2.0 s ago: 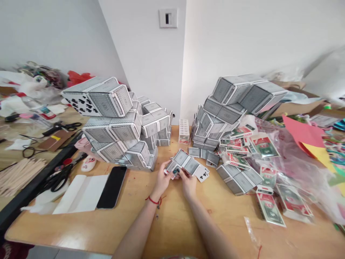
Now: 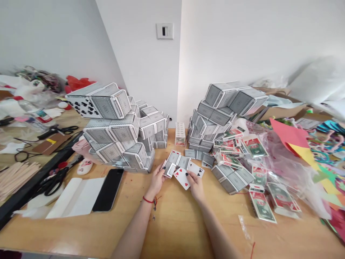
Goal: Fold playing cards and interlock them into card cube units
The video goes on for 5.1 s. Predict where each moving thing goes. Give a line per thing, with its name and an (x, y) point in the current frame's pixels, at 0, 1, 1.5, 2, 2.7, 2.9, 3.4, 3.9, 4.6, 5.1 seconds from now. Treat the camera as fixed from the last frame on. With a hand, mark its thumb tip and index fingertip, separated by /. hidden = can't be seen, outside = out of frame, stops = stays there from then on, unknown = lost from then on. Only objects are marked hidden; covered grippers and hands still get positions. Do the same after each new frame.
interlocked grey-backed card unit: (176, 163) (179, 166) (177, 170) (176, 173) (176, 178) (174, 186) stops
red-suit playing card: (183, 178) (190, 173) (188, 175) (187, 175) (189, 175) (185, 179) (184, 178) (183, 178) stops
left hand: (165, 169)/(166, 161) (177, 180)/(172, 162) (177, 185)/(167, 169) (176, 187)/(166, 173) (172, 193)/(158, 173) (165, 176)/(166, 167) (166, 173)/(167, 168) (168, 174)/(168, 169) (169, 175)/(168, 169) (168, 173)/(167, 172)
right hand: (187, 175)/(183, 173) (195, 173)/(193, 171) (191, 173)/(192, 167) (189, 174)/(190, 168) (188, 174)/(187, 168) (184, 177)/(184, 175) (186, 175)/(185, 178) unknown

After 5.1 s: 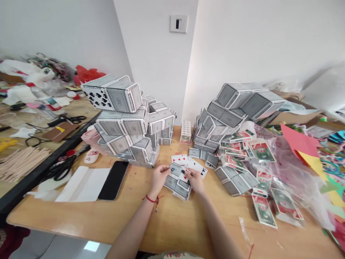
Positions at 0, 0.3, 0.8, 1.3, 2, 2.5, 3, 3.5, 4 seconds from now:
interlocked grey-backed card unit: (177, 183) (178, 184) (179, 184) (178, 183) (179, 184) (177, 185) (177, 188) stops
red-suit playing card: (184, 176) (184, 175) (184, 175) (183, 175) (183, 175) (180, 175) (175, 174) stops
left hand: (172, 169)/(170, 168) (172, 170)/(172, 170) (173, 171)/(173, 171) (173, 170)/(173, 169) (173, 171)/(173, 166) (175, 173)/(175, 167) (173, 167)/(174, 172) (179, 182)/(176, 170) (177, 179)/(177, 170)
right hand: (184, 172)/(181, 173) (184, 172)/(182, 175) (183, 172)/(181, 175) (184, 172)/(188, 178) (183, 171)/(185, 177) (182, 176)/(183, 179) (176, 175)/(179, 178) stops

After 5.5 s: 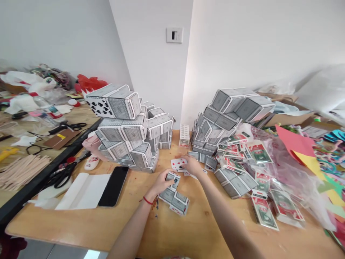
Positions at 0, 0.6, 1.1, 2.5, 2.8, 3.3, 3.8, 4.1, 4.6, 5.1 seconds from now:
interlocked grey-backed card unit: (174, 196) (175, 195) (177, 169) (177, 167) (176, 167) (175, 166) (176, 166) stops
red hearts playing card: (182, 163) (183, 162) (197, 170) (187, 190) (186, 191) (181, 193) (180, 192) (182, 191) (182, 190) (183, 187)
left hand: (174, 182)/(176, 175) (175, 183)/(177, 175) (167, 170)/(168, 166) (173, 179)/(173, 169) (172, 181)/(173, 170) (172, 179)/(171, 170) (173, 178)/(171, 169) (174, 177)/(172, 168) (175, 180)/(174, 171) (176, 177)/(174, 171)
right hand: (183, 165)/(181, 159) (187, 160)/(188, 161) (201, 170)/(202, 171) (192, 190)/(189, 190) (191, 190)/(188, 191) (187, 190)/(182, 193) (184, 188)/(182, 196) (185, 186)/(181, 189) stops

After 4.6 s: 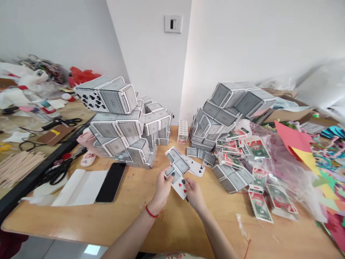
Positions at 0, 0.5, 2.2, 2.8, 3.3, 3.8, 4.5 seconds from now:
interlocked grey-backed card unit: (176, 163) (176, 162) (170, 165) (171, 166) (173, 167) (172, 169) (173, 170)
left hand: (173, 176)/(171, 167) (174, 173)/(172, 167) (176, 173)/(176, 173) (177, 174)/(177, 173) (179, 176)/(178, 176) stops

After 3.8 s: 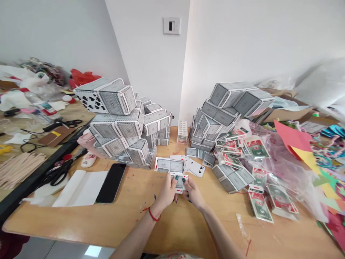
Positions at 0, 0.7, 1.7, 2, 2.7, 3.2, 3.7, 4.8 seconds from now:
interlocked grey-backed card unit: (172, 169) (173, 170) (176, 168) (170, 165) (173, 166) (169, 168) (170, 167) (172, 177)
red hearts playing card: (181, 182) (182, 183) (181, 178) (175, 175) (178, 177) (176, 179) (175, 177) hidden
left hand: (178, 178)/(177, 179) (177, 178)/(177, 178) (182, 181)/(182, 179) (181, 177)/(177, 173) (185, 179)/(183, 173) (183, 178)/(182, 176) (180, 176)/(179, 175) (169, 190)/(167, 171)
right hand: (183, 179)/(182, 182) (183, 180)/(183, 188) (183, 186)/(182, 187) (180, 194)/(178, 192) (181, 182)/(179, 188) (178, 183)/(179, 190) (177, 182)/(176, 187) (189, 175)/(185, 172)

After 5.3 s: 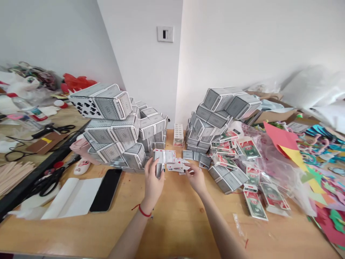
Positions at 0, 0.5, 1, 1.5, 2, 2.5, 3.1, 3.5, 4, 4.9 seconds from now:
red hearts playing card: hidden hidden hidden (182, 177) (181, 182) (179, 179) (174, 177) (172, 177) (173, 181) (180, 186)
folded grey-backed card: (188, 155) (188, 155) (188, 155) (188, 155) (188, 154) (192, 158) (190, 174) (189, 175) (186, 178) (183, 178)
left hand: (162, 171)/(159, 159) (159, 173)/(156, 162) (164, 172)/(158, 160) (176, 188)/(184, 179) (175, 188)/(179, 186) (174, 187)/(174, 178) (172, 179)/(172, 175) (171, 178)/(171, 174) (173, 182)/(175, 179) (177, 185)/(178, 178)
right hand: (186, 171)/(183, 165) (181, 169)/(177, 164) (193, 176)/(185, 172) (191, 181)/(181, 176) (191, 158)/(192, 154) (191, 159)/(192, 159) (191, 175)/(191, 169) (190, 174)/(190, 169) (188, 176)/(187, 172) (184, 180)/(186, 175)

